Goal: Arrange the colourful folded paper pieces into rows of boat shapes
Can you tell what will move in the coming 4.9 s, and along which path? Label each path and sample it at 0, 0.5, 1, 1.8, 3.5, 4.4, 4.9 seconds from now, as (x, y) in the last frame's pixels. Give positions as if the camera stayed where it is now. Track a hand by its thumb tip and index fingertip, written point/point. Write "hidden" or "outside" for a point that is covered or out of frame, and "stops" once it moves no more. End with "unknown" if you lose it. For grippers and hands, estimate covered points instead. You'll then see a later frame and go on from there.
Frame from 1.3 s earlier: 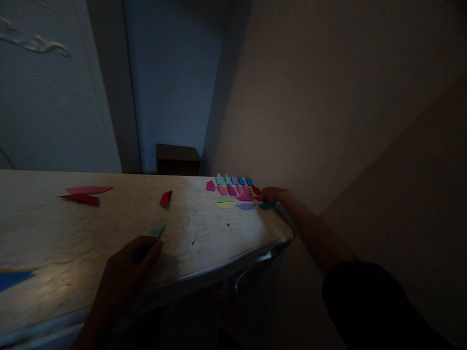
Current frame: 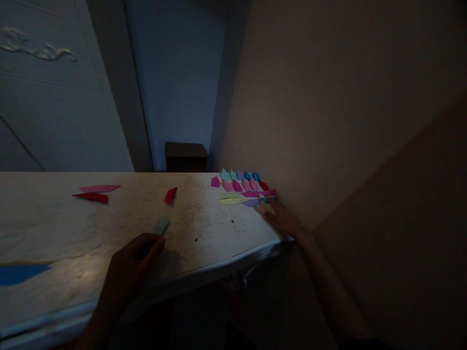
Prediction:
mint green paper boat: (161, 227) (160, 227) (160, 231) (147, 229) hidden (273, 206) (273, 208)
left hand: (166, 240)/(163, 243) (165, 239)/(163, 246) (161, 238)/(158, 235) (143, 237)/(147, 229) (269, 201)/(269, 205) (271, 201)/(267, 196) (216, 212)/(215, 213)
right hand: (264, 211)/(266, 198) (206, 221)/(212, 232) (202, 225)/(213, 236) (202, 228)/(212, 237) (192, 241)/(191, 235) unknown

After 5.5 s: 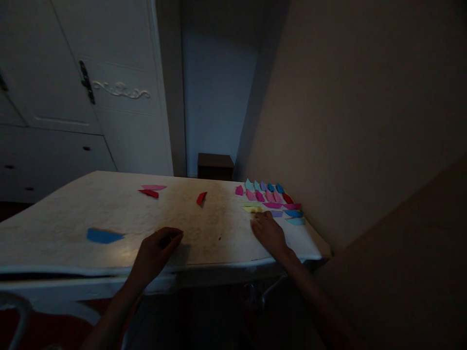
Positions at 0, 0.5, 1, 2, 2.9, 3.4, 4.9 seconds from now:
blue paper boat: (104, 235) (104, 235) (104, 235) (99, 239) (216, 212) (272, 223) (275, 221)
left hand: (184, 236)/(182, 235) (183, 237)/(182, 235) (180, 235)/(182, 236) (177, 247)/(178, 251) (181, 235)/(183, 237) (184, 235)/(181, 236) (142, 199)/(151, 190)
right hand: (253, 221)/(253, 218) (264, 219)/(268, 213) (236, 211)/(241, 202) (105, 246)/(106, 236) (218, 218)/(216, 210) (281, 228)/(275, 221) (248, 239)/(247, 236)

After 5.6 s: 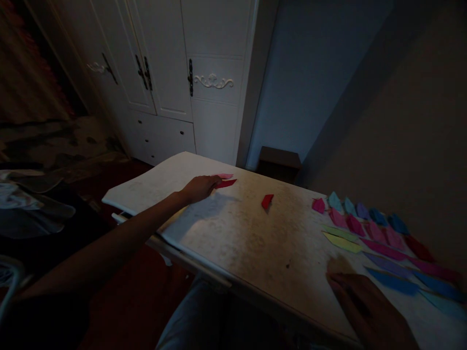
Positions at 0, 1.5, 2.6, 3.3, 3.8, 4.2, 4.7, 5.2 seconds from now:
red paper boat: (226, 183) (338, 252) hidden (336, 250) stops
red paper boat: (267, 201) (267, 201) (265, 202) (303, 221) (428, 304) (443, 326) (431, 312) (433, 310)
left hand: (218, 186)/(220, 185) (343, 251)/(336, 246) (256, 230)/(260, 230) (258, 230)/(258, 230) (262, 231)/(259, 228) stops
right hand: (335, 289)/(329, 277) (353, 286)/(339, 282) (270, 201)/(264, 200) (308, 220)/(300, 220) (466, 315)/(446, 313) outside/(447, 315) (425, 335)/(404, 297) (363, 285)/(354, 293)

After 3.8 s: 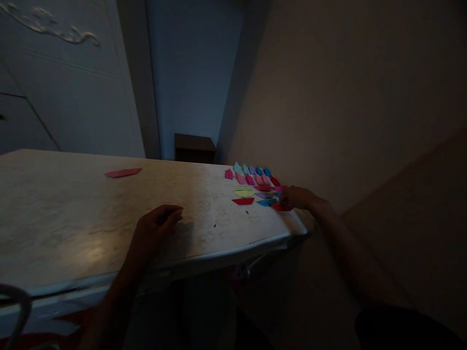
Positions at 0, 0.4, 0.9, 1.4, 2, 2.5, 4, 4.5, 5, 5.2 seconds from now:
pink paper boat: (123, 173) (123, 173) (123, 173) (123, 173) (123, 173) hidden (251, 200) (258, 211) stops
left hand: (183, 211)/(182, 211) (182, 212)/(181, 211) (182, 211)/(179, 211) (183, 210)/(180, 211) (170, 210)/(169, 212) unknown
right hand: (288, 203)/(284, 207) (292, 209)/(284, 207) (280, 221)/(272, 209) (254, 213)/(253, 220) (221, 221)/(236, 232) (221, 222)/(231, 236) (219, 223)/(219, 227) (223, 229)/(223, 234) (226, 231)/(232, 243) (228, 231)/(234, 244)

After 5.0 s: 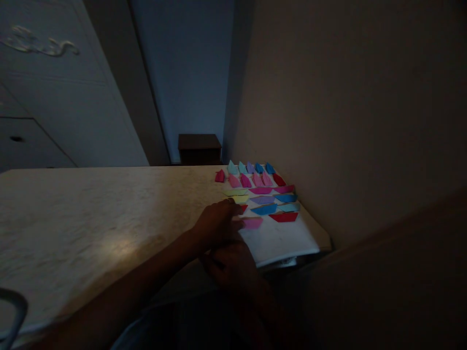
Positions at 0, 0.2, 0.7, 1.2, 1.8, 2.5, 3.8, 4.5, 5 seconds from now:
left hand: (241, 223)/(242, 216) (235, 222)/(236, 221) (196, 247)/(197, 253) (140, 246)/(147, 248) (130, 249)/(140, 244) (131, 248)/(142, 243) (129, 247)/(138, 243) (128, 248)/(139, 243) (168, 218)/(175, 216)
right hand: (201, 257)/(211, 271) (203, 257)/(213, 273) (206, 250)/(224, 268) (182, 243)/(198, 261) (140, 263)/(162, 273) (141, 266)/(162, 275) (136, 271)/(162, 279) (255, 220)/(265, 238) (266, 171)/(269, 168)

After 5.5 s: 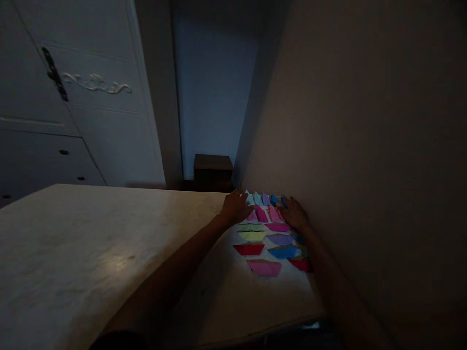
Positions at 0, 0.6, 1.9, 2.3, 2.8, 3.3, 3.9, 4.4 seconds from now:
blue paper boat: (283, 252) (283, 252) (283, 252) (283, 252) (277, 255) (269, 256) stops
red paper boat: (300, 263) (300, 263) (300, 263) (300, 263) (292, 279) (283, 280) stops
pink paper boat: (264, 267) (264, 267) (264, 267) (271, 275) (249, 260) (231, 247) (224, 248) (224, 248)
yellow paper boat: (252, 235) (252, 235) (252, 235) (247, 238) (241, 242) (229, 244) (215, 246) (215, 246)
small magenta folded paper: (234, 210) (234, 210) (234, 210) (234, 210) (234, 210) (234, 210) (177, 241) (176, 243)
left hand: (253, 207)/(247, 197) (267, 213)/(264, 204) (234, 236)/(232, 234) (278, 271)/(263, 232) (248, 249)/(238, 236) (227, 242)/(227, 243) (167, 224)/(167, 214) (172, 236)/(176, 220)
right hand: (278, 205)/(283, 199) (271, 211)/(273, 201) (267, 214)/(267, 213) (285, 225)/(284, 216) (281, 235)/(283, 220) (271, 232)/(271, 219) (273, 233)/(270, 221) (277, 232)/(276, 220)

